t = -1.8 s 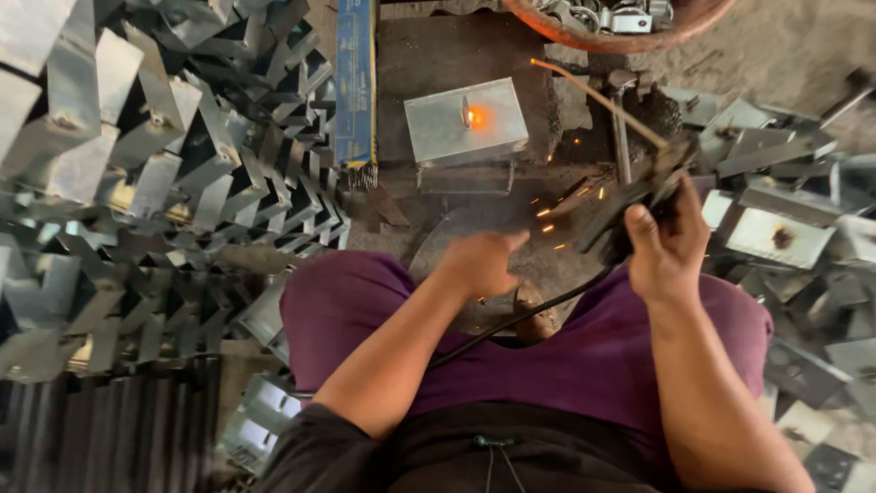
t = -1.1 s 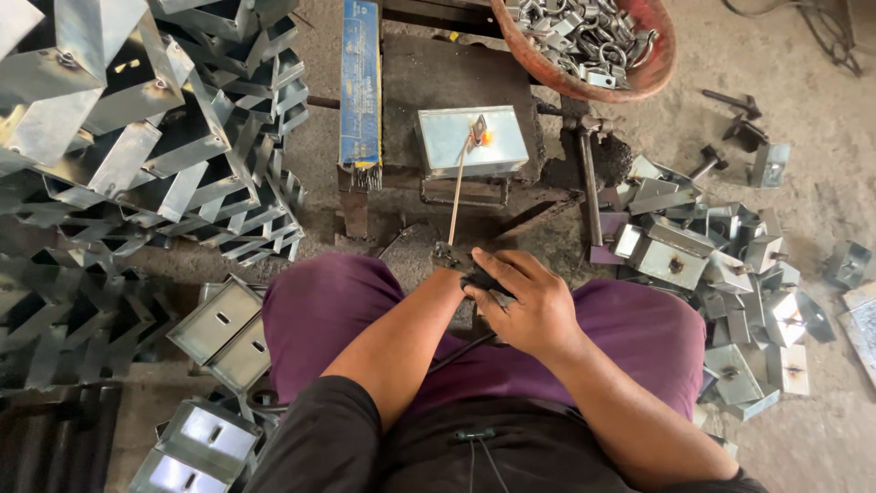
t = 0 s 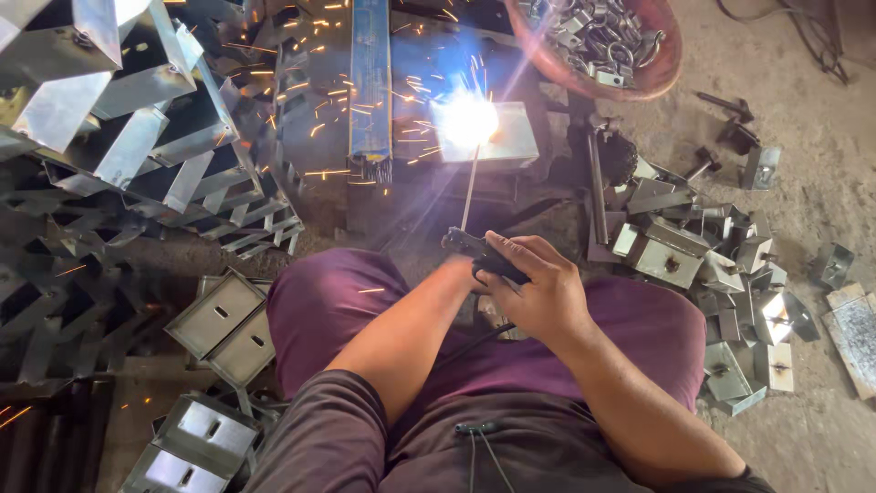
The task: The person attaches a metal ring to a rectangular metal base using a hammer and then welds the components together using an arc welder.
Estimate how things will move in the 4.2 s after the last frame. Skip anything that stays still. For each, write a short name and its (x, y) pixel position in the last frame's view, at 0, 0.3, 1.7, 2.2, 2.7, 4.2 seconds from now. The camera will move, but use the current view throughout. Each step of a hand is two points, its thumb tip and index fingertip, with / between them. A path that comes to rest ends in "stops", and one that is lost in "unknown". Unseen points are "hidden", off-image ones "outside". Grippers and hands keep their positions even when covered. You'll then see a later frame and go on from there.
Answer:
black welding electrode holder with rod: (482, 255) (485, 254) (492, 254) (680, 257) (659, 333) hidden
rectangular galvanized metal base: (486, 134) (486, 134) (486, 134) (486, 134) (465, 141) (650, 339)
left hand: (553, 241)/(552, 200) (554, 242)/(554, 198) (520, 286)/(528, 240) (508, 265)/(509, 218) (426, 181)/(437, 103) (176, 243)/(131, 244)
right hand: (481, 276)/(489, 232) (486, 274)/(493, 232) (487, 268)/(504, 231) (710, 242)/(689, 232) (663, 328)/(648, 333) (617, 235)/(616, 254)

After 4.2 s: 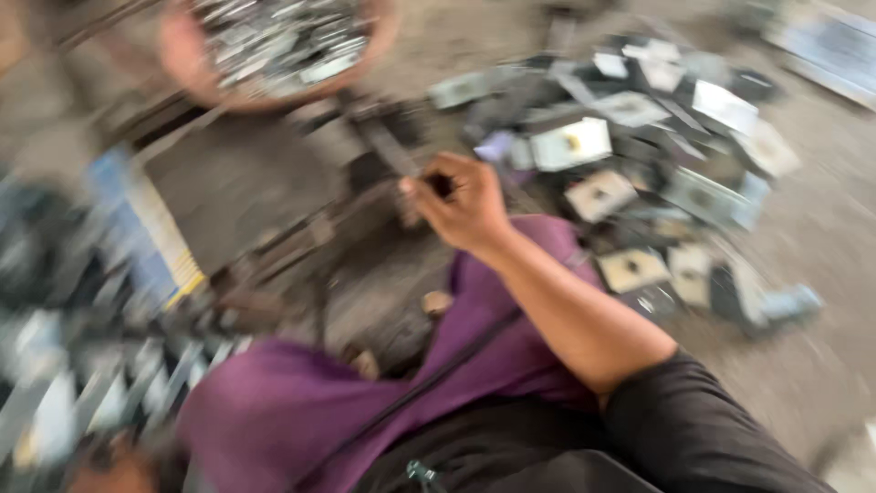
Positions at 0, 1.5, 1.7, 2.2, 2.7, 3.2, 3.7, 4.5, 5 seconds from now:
rectangular galvanized metal base: (246, 427) (246, 427) (203, 459) (186, 282) (269, 238) (286, 269) (292, 283) (271, 270) (293, 234)
metal ring with mounting tab: hidden hidden hidden hidden hidden hidden (269, 50) (196, 240) (230, 222)
steel-handled hammer: (386, 142) (386, 142) (386, 142) (386, 142) (386, 142) (386, 142) (386, 142) (348, 136) (375, 131)
left hand: (140, 439)/(114, 461) (276, 440)/(268, 446) (206, 469)/(193, 474) (107, 387)/(113, 376) (245, 287)/(246, 268) (316, 109)/(289, 97) (297, 41)/(271, 49) (177, 218)/(171, 217) (213, 201)/(203, 204)
right hand: (408, 185)/(428, 197) (328, 236)/(340, 236) (319, 240)/(330, 238) (330, 250)/(347, 242) (326, 241)/(332, 230) (310, 249)/(330, 246) (319, 224)/(328, 223) (380, 167)/(394, 135) (398, 169)/(402, 143)

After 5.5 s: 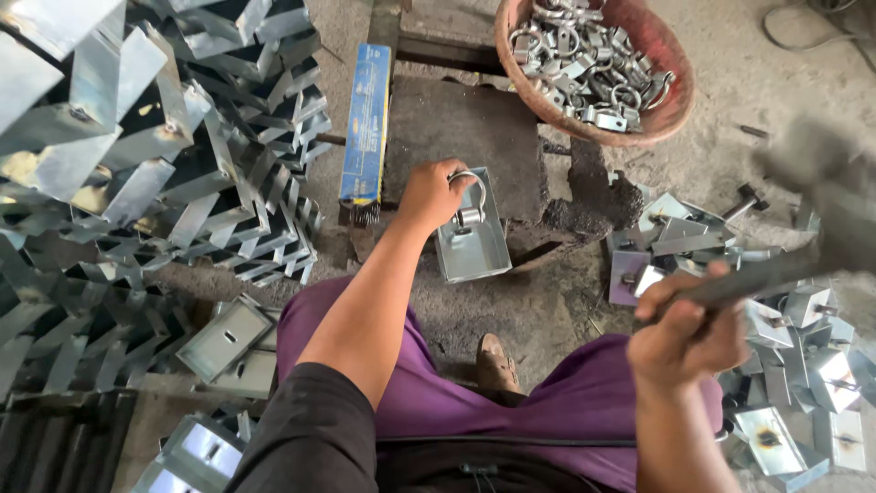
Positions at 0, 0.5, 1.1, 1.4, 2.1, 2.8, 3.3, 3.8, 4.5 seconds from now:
black welding electrode holder with rod: hidden hidden hidden hidden hidden hidden (677, 440) (771, 345) (582, 277)
rectangular galvanized metal base: (469, 229) (472, 225) (477, 191) (467, 183) (469, 153) (437, 188) (451, 181) stops
metal ring with mounting tab: (468, 199) (463, 205) (511, 194) (503, 188) (501, 133) (439, 175) (454, 170) stops
steel-handled hammer: (766, 267) (575, 242) (591, 248) (617, 224) (576, 235) (583, 237) stops
left hand: (474, 178)/(465, 176) (462, 188)/(461, 169) (472, 188)/(473, 169) (454, 177)/(456, 166) (454, 162)/(453, 158) (442, 178)/(438, 170) (453, 170)/(450, 157) (443, 158)/(446, 153) (441, 155)/(442, 152)
right hand: (666, 305)/(671, 268) (568, 299)/(577, 285) (588, 291)/(596, 286) (603, 279)/(618, 255) (585, 274)/(595, 251) (661, 295)/(673, 272) (671, 412)/(654, 410) (818, 325)/(804, 320) (554, 278)/(580, 266)

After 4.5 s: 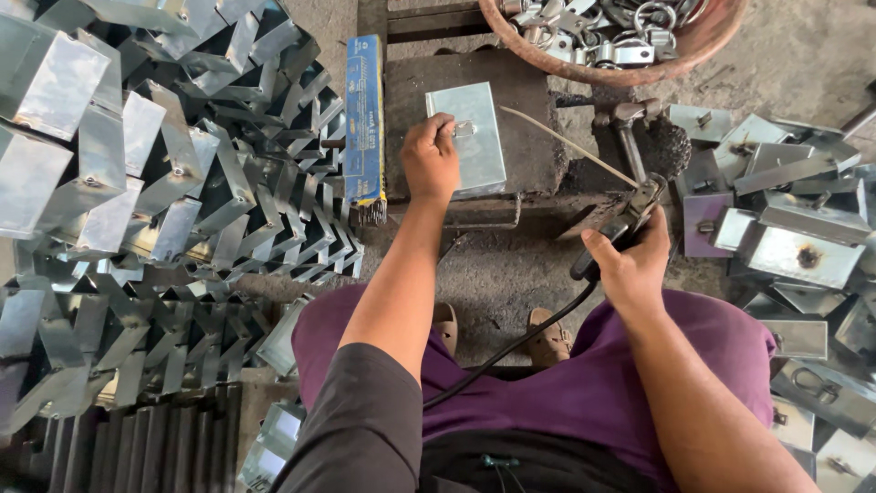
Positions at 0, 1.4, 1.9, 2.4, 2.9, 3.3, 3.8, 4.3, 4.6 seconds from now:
black welding electrode holder with rod: (620, 226) (603, 226) stops
left hand: (450, 122)/(449, 119) (455, 123)/(450, 119) (456, 126)/(455, 120) (457, 125)/(453, 116) (452, 122)/(451, 118) (455, 125)/(447, 118) (459, 123)/(420, 108) stops
right hand: (589, 231)/(620, 212) (572, 236)/(602, 207) (575, 236)/(600, 217) (576, 235)/(601, 219) (574, 238)/(599, 223) (578, 229)/(607, 213) stops

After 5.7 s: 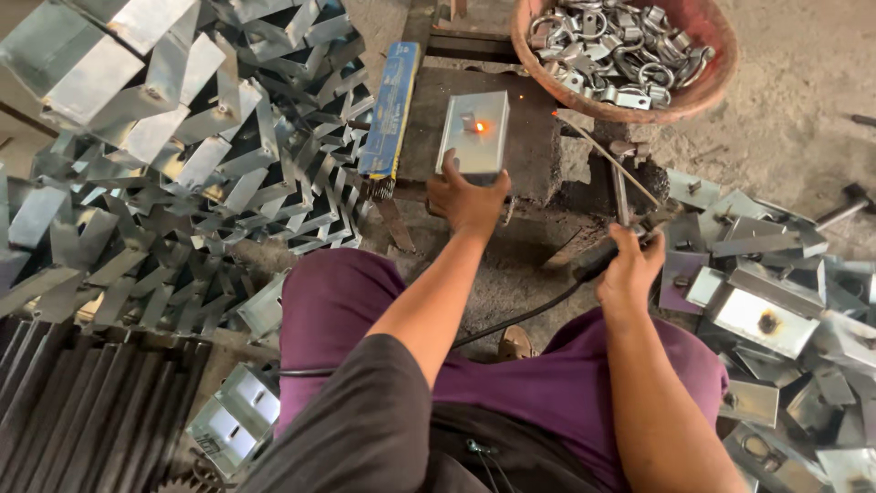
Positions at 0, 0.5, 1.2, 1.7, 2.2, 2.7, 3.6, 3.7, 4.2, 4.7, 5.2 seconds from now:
black welding electrode holder with rod: (623, 244) (642, 244) (639, 237) (610, 228) (612, 222) (613, 222) (617, 222) (630, 224) (508, 253) (458, 250) (450, 250)
rectangular galvanized metal base: (475, 134) (494, 138) (493, 159) (492, 157) (493, 153) (495, 150) (504, 152) stops
metal ring with mounting tab: (474, 126) (493, 121) (498, 150) hidden hidden hidden hidden hidden (487, 142) hidden hidden
left hand: (501, 173)/(446, 152) (441, 177)/(508, 184) (444, 192)/(446, 116) (441, 190)/(442, 127) (444, 190)/(444, 122) (446, 186)/(445, 122) (474, 172)/(465, 113) (500, 191)/(486, 146) (557, 301)/(564, 272) (584, 259)/(587, 227) (587, 256)/(590, 222)
right hand: (618, 224)/(633, 219) (650, 224)/(659, 218) (624, 223)/(644, 210) (591, 226)/(616, 205) (589, 223)/(613, 202) (587, 223)/(614, 201) (599, 220)/(626, 197) (612, 216)/(639, 197) (506, 271)/(521, 234) (474, 272)/(469, 238) (464, 274)/(460, 239)

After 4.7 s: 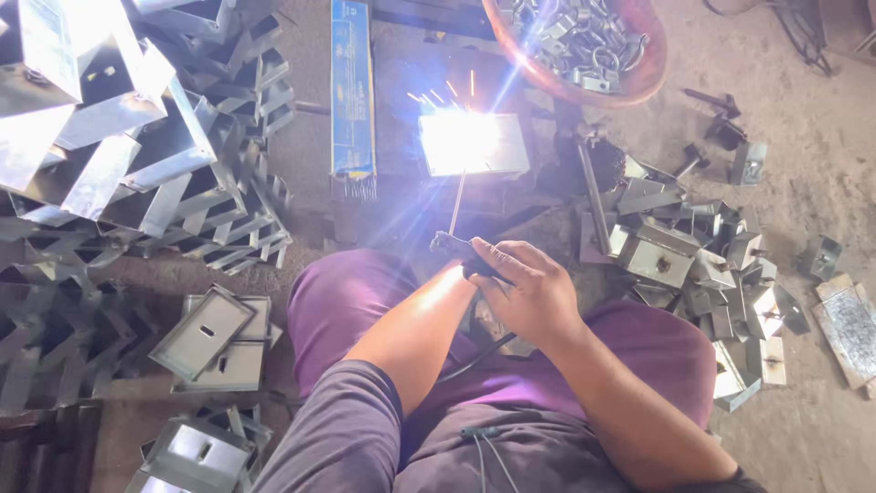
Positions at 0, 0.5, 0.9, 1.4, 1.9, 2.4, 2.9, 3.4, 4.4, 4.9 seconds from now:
black welding electrode holder with rod: (468, 256) (452, 255) (451, 250) (450, 251) (451, 250) (460, 243) (740, 270) (622, 356) (607, 350) hidden
rectangular galvanized metal base: (474, 144) (474, 144) (474, 144) (474, 144) (474, 144) (474, 144) (474, 144) (423, 123) (704, 353) hidden
left hand: (527, 245)/(525, 213) (530, 242)/(528, 208) (535, 253)/(534, 219) (535, 253)/(534, 217) (533, 254)/(532, 217) (529, 259)/(529, 220) (510, 197)/(503, 156) (390, 158)/(405, 72) (618, 264)/(637, 236) (329, 132)/(310, 116)
right hand: (475, 278)/(475, 241) (460, 279)/(457, 240) (459, 273)/(456, 232) (460, 274)/(456, 234) (458, 273)/(456, 234) (461, 258)/(470, 224) (798, 268)/(732, 264) (643, 353)/(620, 356) (637, 360)/(622, 378) (666, 243)/(660, 255)

